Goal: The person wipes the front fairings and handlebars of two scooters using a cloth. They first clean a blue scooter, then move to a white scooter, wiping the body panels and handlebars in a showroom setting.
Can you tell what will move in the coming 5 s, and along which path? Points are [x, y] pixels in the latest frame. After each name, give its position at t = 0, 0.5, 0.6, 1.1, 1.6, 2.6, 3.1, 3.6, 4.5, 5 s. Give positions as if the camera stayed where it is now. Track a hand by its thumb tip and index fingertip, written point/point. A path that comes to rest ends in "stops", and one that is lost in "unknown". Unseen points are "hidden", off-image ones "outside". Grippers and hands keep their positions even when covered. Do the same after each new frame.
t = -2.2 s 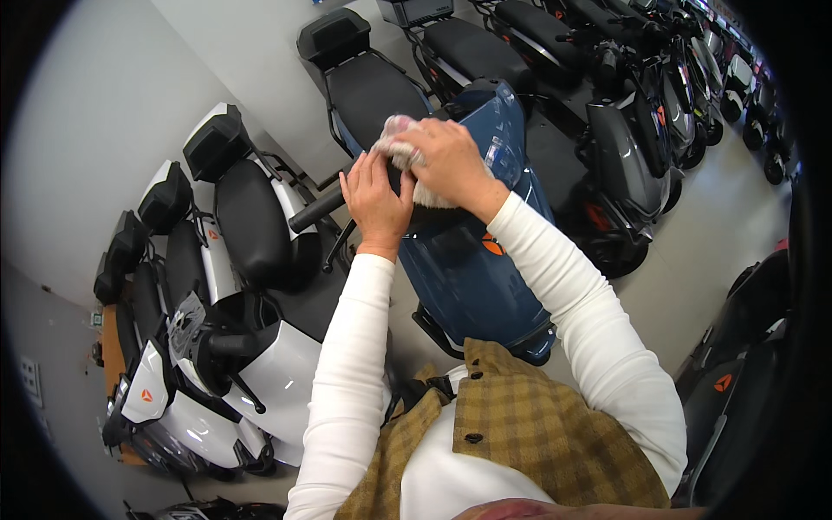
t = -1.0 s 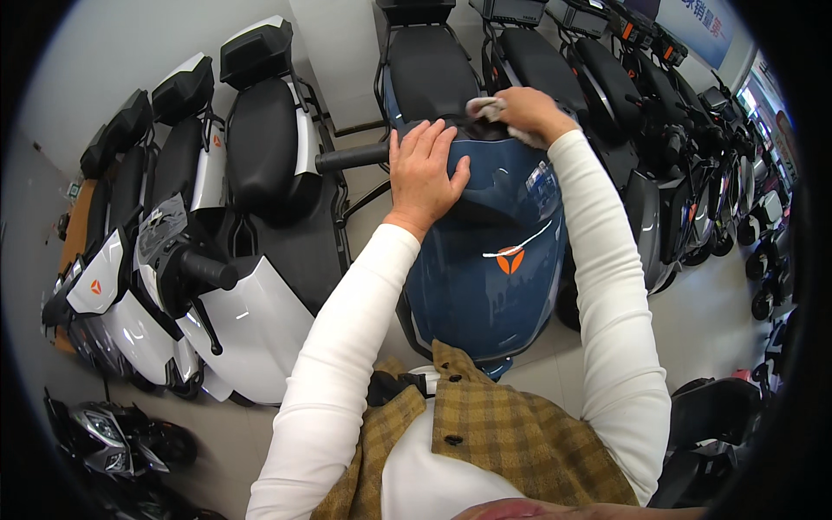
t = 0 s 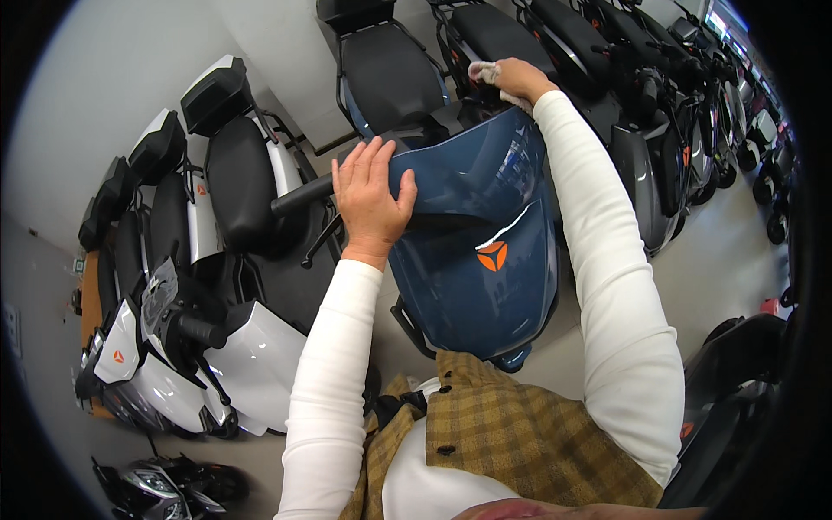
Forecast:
beige and pink cleaning cloth: [497, 81] [540, 144] [538, 158] [497, 141] [514, 160] [416, 168] [369, 149] [325, 164] [348, 194] [388, 267]
left hand: [407, 174]/[390, 145] [405, 168]/[412, 133] [419, 167]/[441, 129] [448, 172]/[463, 146] [460, 169]/[465, 150] [376, 212]/[356, 184] [364, 213]/[329, 183] [344, 226]/[324, 198] [344, 221]/[335, 209] [340, 226]/[326, 198]
right hand: [487, 75]/[493, 77] [540, 114]/[547, 108] [538, 136]/[547, 124] [490, 171]/[490, 141] [496, 193]/[511, 159] [423, 192]/[397, 179] [353, 143]/[343, 140] [306, 179]/[290, 176] [345, 209]/[327, 201] [400, 267]/[377, 246]

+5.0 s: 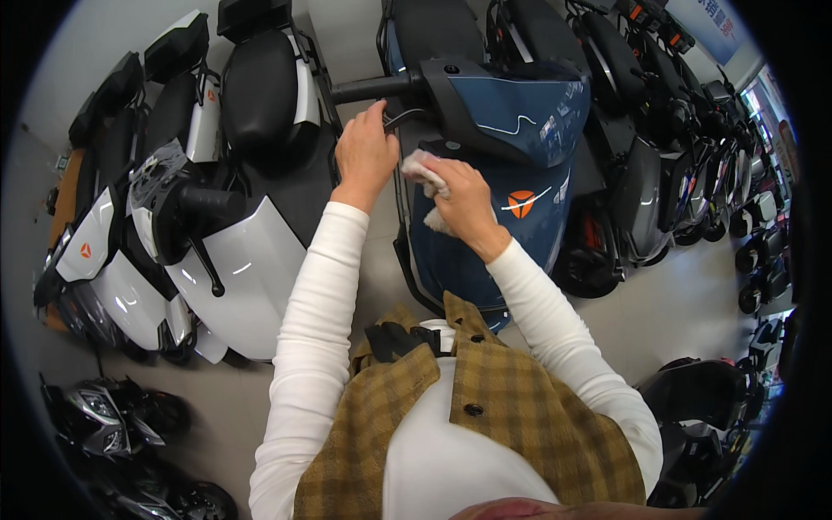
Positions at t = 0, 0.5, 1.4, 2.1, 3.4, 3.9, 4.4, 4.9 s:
beige and pink cleaning cloth: [429, 182] [422, 69] [430, 130] [478, 93] [532, 184] [458, 175] [434, 156] [475, 214]
left hand: [386, 134]/[382, 104] [396, 134]/[368, 76] [388, 116]/[366, 74] [387, 127]/[364, 73] [463, 231]/[466, 164] [465, 236]/[437, 182] [467, 243]/[437, 194] [454, 231]/[432, 191]
right hand: [439, 186]/[425, 159] [425, 70]/[410, 45] [401, 148]/[391, 127] [454, 127]/[460, 84] [519, 198]/[535, 168] [455, 187]/[447, 160] [420, 174]/[415, 153] [466, 242]/[455, 220]

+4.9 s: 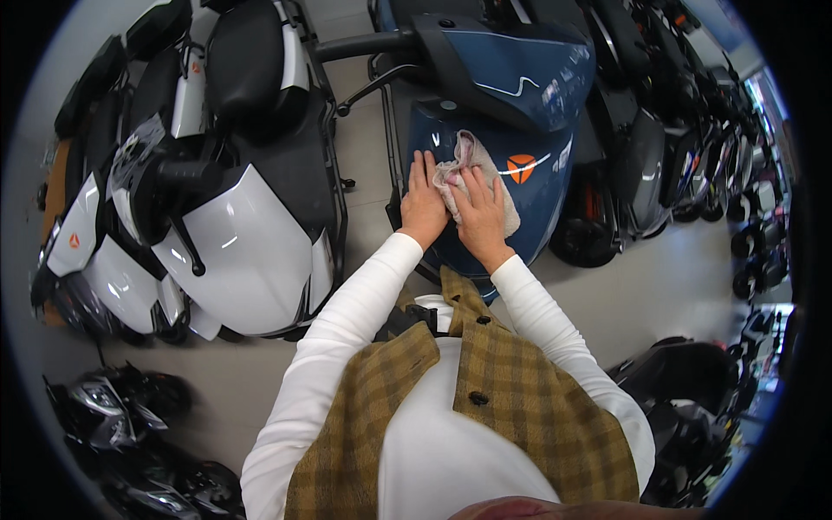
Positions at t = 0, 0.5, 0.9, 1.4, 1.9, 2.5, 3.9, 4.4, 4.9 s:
beige and pink cleaning cloth: [472, 178] [521, 172] [545, 213] [542, 174] [548, 216] [474, 252] [413, 137] [418, 198] [451, 255]
left hand: [449, 195]/[426, 154] [462, 220]/[474, 169] [457, 221]/[471, 168] [462, 218]/[480, 171] [459, 221]/[479, 174] [463, 220]/[485, 175] [412, 191]/[404, 163] [418, 256]/[418, 235] [440, 295]/[447, 291]
right hand: [462, 207]/[450, 184] [503, 199]/[515, 169] [546, 205]/[560, 195] [527, 183]/[552, 166] [549, 201]/[550, 191] [491, 236]/[477, 229] [408, 170]/[398, 149] [406, 227]/[407, 215] [440, 280]/[441, 276]

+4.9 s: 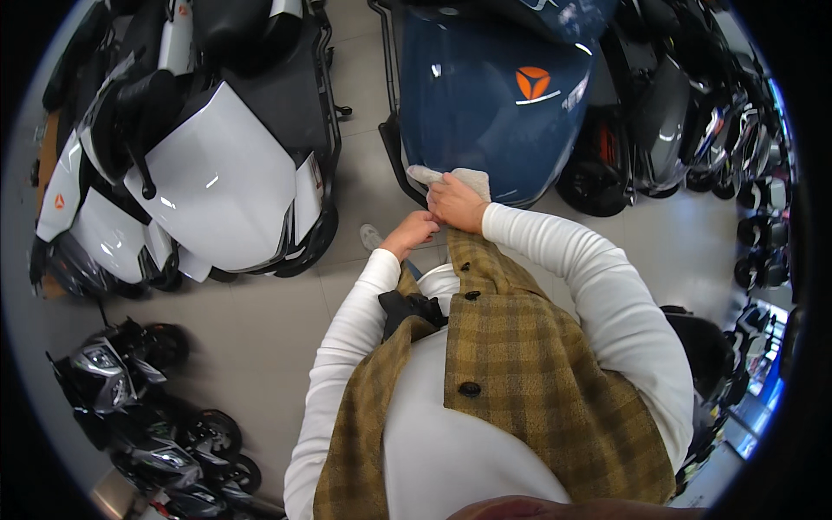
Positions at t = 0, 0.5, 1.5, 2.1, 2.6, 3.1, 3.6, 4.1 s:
beige and pink cleaning cloth: [451, 182] [471, 89] [571, 88] [497, 210] [459, 72] [457, 205] [472, 82] [450, 182]
left hand: [437, 225]/[445, 222] [452, 138]/[448, 111] [492, 168]/[475, 132] [483, 205]/[471, 176] [447, 134]/[433, 109] [458, 229]/[455, 223] [438, 143]/[448, 140] [457, 192]/[463, 199]
right hand: [438, 209]/[439, 205] [464, 118]/[452, 90] [550, 108]/[575, 88] [496, 190]/[495, 193] [451, 112]/[458, 75] [459, 224]/[451, 207] [464, 126]/[472, 85] [454, 205]/[439, 187]

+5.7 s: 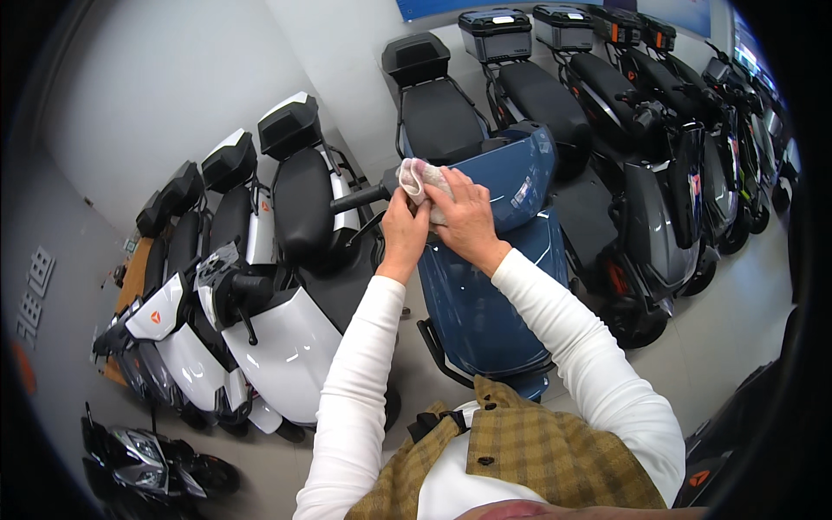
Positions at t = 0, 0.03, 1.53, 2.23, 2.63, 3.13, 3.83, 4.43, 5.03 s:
beige and pink cleaning cloth: [421, 185] [419, 183] [448, 150] [434, 153] [430, 155] [528, 147] [431, 211] [393, 179] [383, 180]
left hand: [428, 198]/[415, 187] [426, 196]/[412, 184] [449, 186]/[430, 152] [420, 215]/[382, 188] [420, 221]/[383, 189] [418, 222]/[383, 188] [412, 227]/[381, 190] stops
right hand: [435, 216]/[428, 186] [431, 215]/[425, 183] [443, 151]/[445, 141] [438, 151]/[428, 134] [437, 154]/[427, 131] [522, 148]/[526, 125] [449, 226]/[424, 205] [388, 174]/[391, 162] [391, 181]/[377, 161]

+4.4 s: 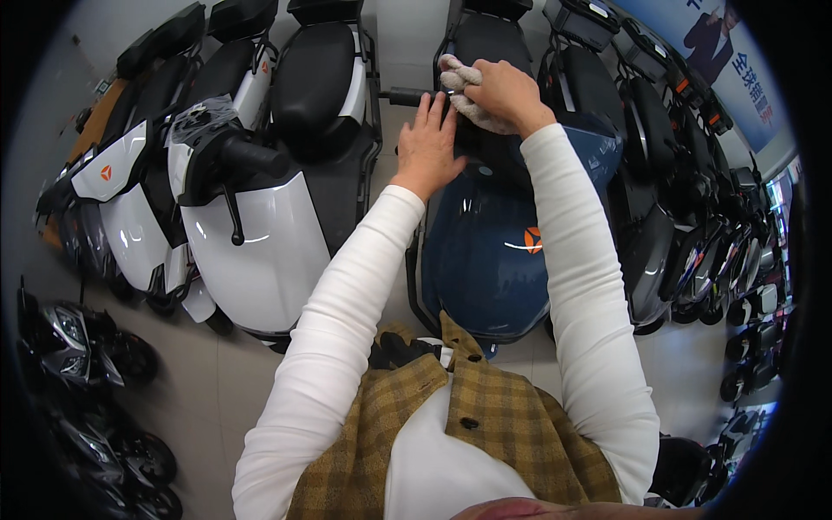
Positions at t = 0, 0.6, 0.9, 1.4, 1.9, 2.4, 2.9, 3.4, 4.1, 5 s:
beige and pink cleaning cloth: [471, 96] [464, 93] [516, 121] [601, 152] [525, 126] [517, 137] [480, 251] [477, 197] [439, 100] [426, 139]
left hand: [462, 159]/[451, 106] [460, 158]/[453, 106] [458, 155]/[456, 101] [454, 154]/[454, 100] [449, 155]/[450, 100] [446, 152]/[448, 100] [449, 153]/[453, 100] [458, 171]/[462, 119] [430, 212]/[422, 206] [405, 240]/[407, 182]
right hand: [470, 89]/[476, 79] [473, 99]/[468, 71] [513, 143]/[521, 110] [588, 149]/[615, 134] [496, 167]/[533, 118] [510, 182]/[523, 137] [480, 277]/[474, 255] [481, 224]/[485, 191] [445, 135]/[444, 91] [433, 173]/[420, 140]

